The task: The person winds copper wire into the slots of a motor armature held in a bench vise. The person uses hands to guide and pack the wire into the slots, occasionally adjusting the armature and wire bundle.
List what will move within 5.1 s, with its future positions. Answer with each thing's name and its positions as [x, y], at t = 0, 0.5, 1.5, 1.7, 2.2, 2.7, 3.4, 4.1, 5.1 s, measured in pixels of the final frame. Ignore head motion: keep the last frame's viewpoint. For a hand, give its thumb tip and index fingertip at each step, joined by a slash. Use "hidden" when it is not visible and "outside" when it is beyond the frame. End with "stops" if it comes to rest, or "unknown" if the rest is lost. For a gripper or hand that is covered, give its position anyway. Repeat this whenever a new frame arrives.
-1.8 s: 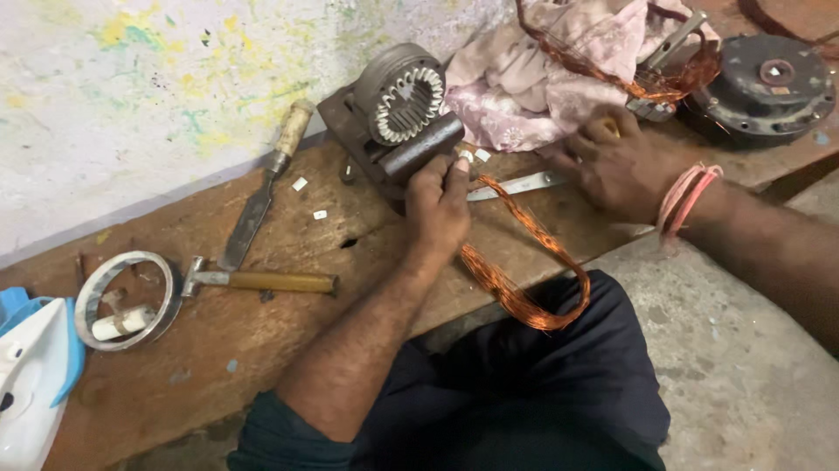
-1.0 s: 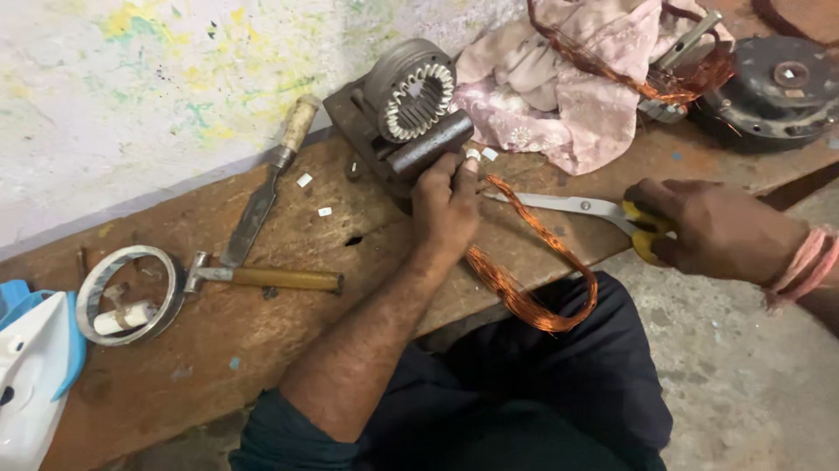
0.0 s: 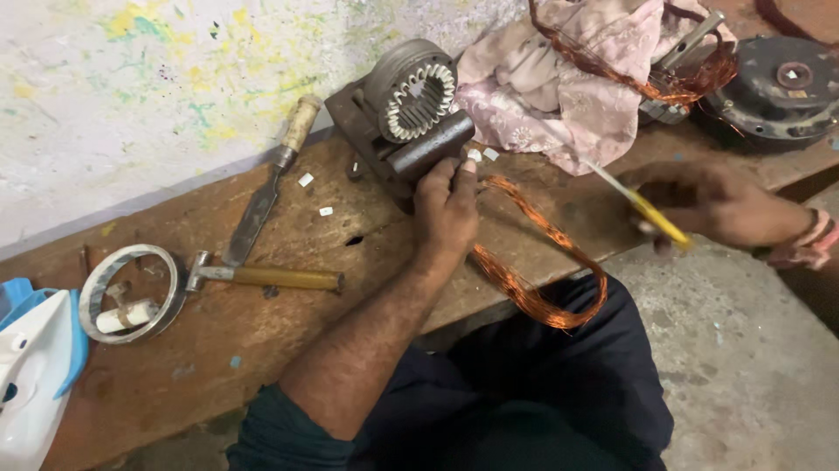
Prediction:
yellow-handled scissors: [624, 194] [616, 167] stops
copper wire coil: [535, 259] [531, 255] [505, 268] [505, 257] [502, 229] [499, 203] [528, 187] [505, 234] [492, 251]
left hand: [470, 161]/[474, 174] [472, 157]/[490, 169] [469, 166]/[470, 174] [463, 166]/[461, 170] [428, 144]/[436, 152] [423, 157]/[432, 157] [504, 209]/[511, 210] [464, 275]/[472, 276] [441, 181]/[454, 182]
right hand: [644, 217]/[613, 183] [634, 204]/[622, 172] [512, 213]/[499, 190] [536, 226]/[525, 192] [556, 233]/[548, 227] [541, 214]/[538, 160] [550, 115]/[571, 106] [526, 138]/[530, 117] [521, 250]/[513, 211]

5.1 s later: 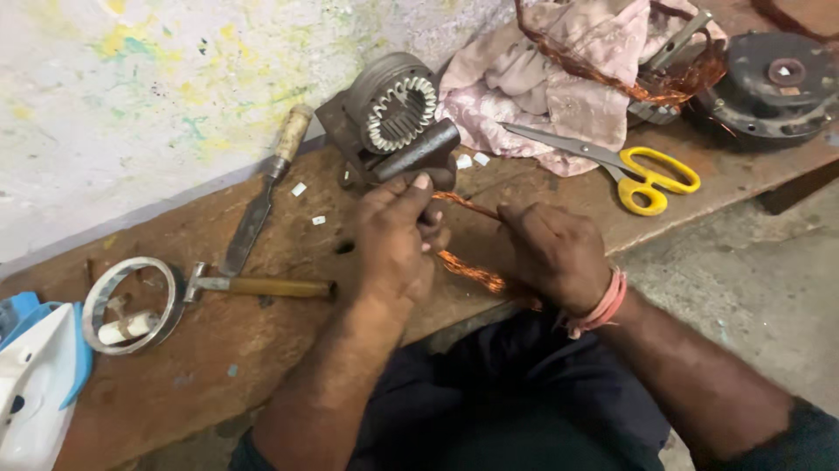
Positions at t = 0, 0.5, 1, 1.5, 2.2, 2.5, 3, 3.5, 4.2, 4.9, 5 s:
copper wire coil: [478, 249] [486, 276] [478, 262] [457, 218] [433, 184] [443, 179] [422, 148] [429, 144] [440, 151] stops
slotted steel motor stator: [395, 105] [395, 105] [395, 105] [395, 105] [388, 94] [385, 95] [384, 89] stops
left hand: [425, 179]/[440, 179] [480, 180]/[489, 191] [455, 127]/[471, 160] [369, 178]/[339, 144] [424, 169]/[359, 127] [328, 134]/[335, 110] [364, 102]/[396, 79] [384, 83]/[398, 72] [385, 86]/[381, 71] [389, 84]/[389, 69] [387, 87]/[389, 69]
right hand: [509, 248]/[499, 208] [506, 232]/[511, 208] [494, 215]/[493, 199] [450, 145]/[447, 133] [431, 118]/[430, 114] [427, 112]/[429, 103] [414, 106]/[421, 99] [405, 92]/[419, 87] [436, 109]/[444, 111] stops

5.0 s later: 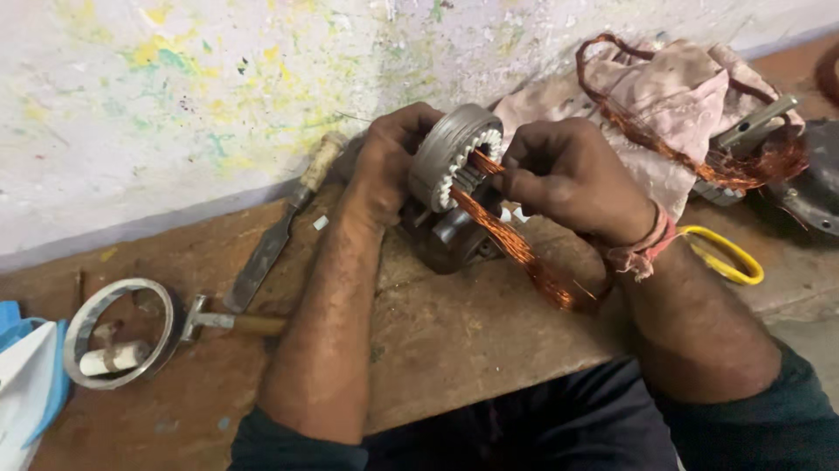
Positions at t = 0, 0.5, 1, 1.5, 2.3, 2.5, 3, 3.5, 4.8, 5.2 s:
copper wire coil: [506, 232] [496, 230] [495, 222] [490, 222] [498, 224] [493, 222] [495, 226] stops
left hand: [450, 151]/[457, 132] [453, 144]/[458, 131] [441, 120]/[443, 124] [442, 141]/[449, 130] [432, 140]/[434, 124] [437, 118]/[450, 123] [444, 149]/[443, 127] [438, 149]/[442, 130] [417, 119]/[440, 121] [419, 149]/[439, 115]
right hand: [504, 182]/[510, 183] [496, 186]/[515, 173] [501, 190]/[509, 185] [495, 185]/[509, 180] [502, 192]/[518, 185] [513, 195]/[534, 186] [491, 195]/[521, 180] [490, 181]/[513, 179] [488, 190]/[518, 183] [494, 196]/[522, 187]

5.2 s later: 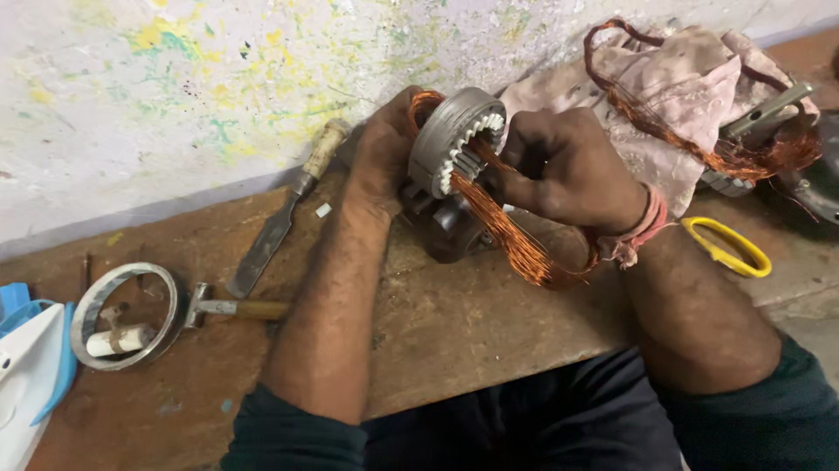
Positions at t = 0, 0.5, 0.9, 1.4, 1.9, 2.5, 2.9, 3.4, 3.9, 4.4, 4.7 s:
copper wire coil: [498, 218] [496, 217] [490, 224] [494, 235] [492, 238] [493, 239] [488, 245] [481, 254] [487, 237] stops
left hand: [423, 137]/[444, 104] [446, 119]/[453, 119] [449, 137]/[458, 111] [437, 160]/[450, 134] [432, 131]/[457, 124] [440, 148]/[450, 133] [431, 140]/[449, 126] [445, 147]/[450, 127] [443, 153]/[454, 128] [422, 147]/[457, 128] [444, 149]/[457, 129]
right hand: [498, 185]/[526, 176] [514, 194]/[529, 182] [502, 226]/[470, 160] [519, 253]/[504, 180] [514, 258]/[506, 185] [521, 240]/[501, 201] [503, 234]/[479, 165] [482, 220]/[481, 157] [514, 260]/[510, 192] [502, 193]/[518, 173] [508, 190]/[509, 172]

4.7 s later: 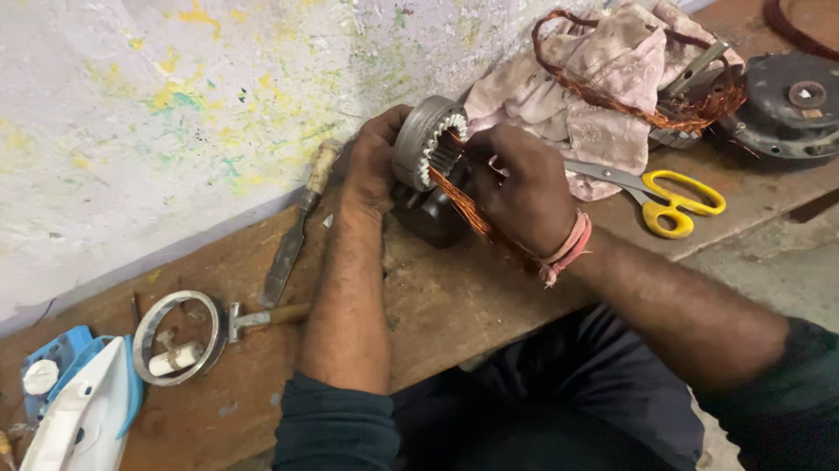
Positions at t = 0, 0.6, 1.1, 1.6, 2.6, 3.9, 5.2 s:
left hand: [420, 141]/[429, 123] [399, 146]/[427, 116] [430, 145]/[430, 121] [414, 126]/[428, 124] [411, 123]/[413, 123] [407, 123]/[427, 120] [410, 135]/[422, 115]
right hand: [477, 166]/[474, 150] [477, 157]/[475, 147] [475, 156]/[480, 146] [464, 149]/[477, 143] [494, 215]/[469, 166] [471, 203]/[442, 146] [491, 215]/[475, 162]

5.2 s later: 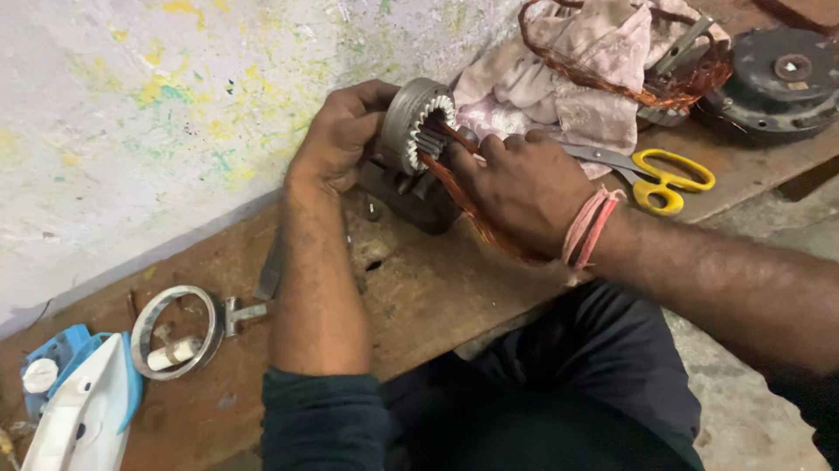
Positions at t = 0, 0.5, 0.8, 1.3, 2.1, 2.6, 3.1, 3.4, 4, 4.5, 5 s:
copper wire coil: [461, 194] [469, 187] [473, 188] [475, 187] [473, 177] [457, 168] [459, 166] [462, 168] [456, 168] [463, 175] [459, 181]
left hand: [396, 119]/[407, 99] [410, 124]/[416, 108] [414, 116]/[429, 105] [407, 111]/[425, 111] [385, 102]/[418, 101] [411, 116]/[415, 107] [410, 118]/[421, 104] [417, 124]/[427, 106] [404, 89]/[431, 90] [425, 114]/[422, 105] [418, 107]/[416, 101]
right hand: [478, 193]/[461, 142] [486, 182]/[454, 145] [502, 184]/[462, 150] [515, 183]/[468, 153] [454, 140]/[463, 124] [457, 138]/[457, 119] [467, 134]/[471, 121] [466, 136]/[476, 127] [458, 128]/[470, 124] [488, 185]/[455, 146] [468, 189]/[439, 126]

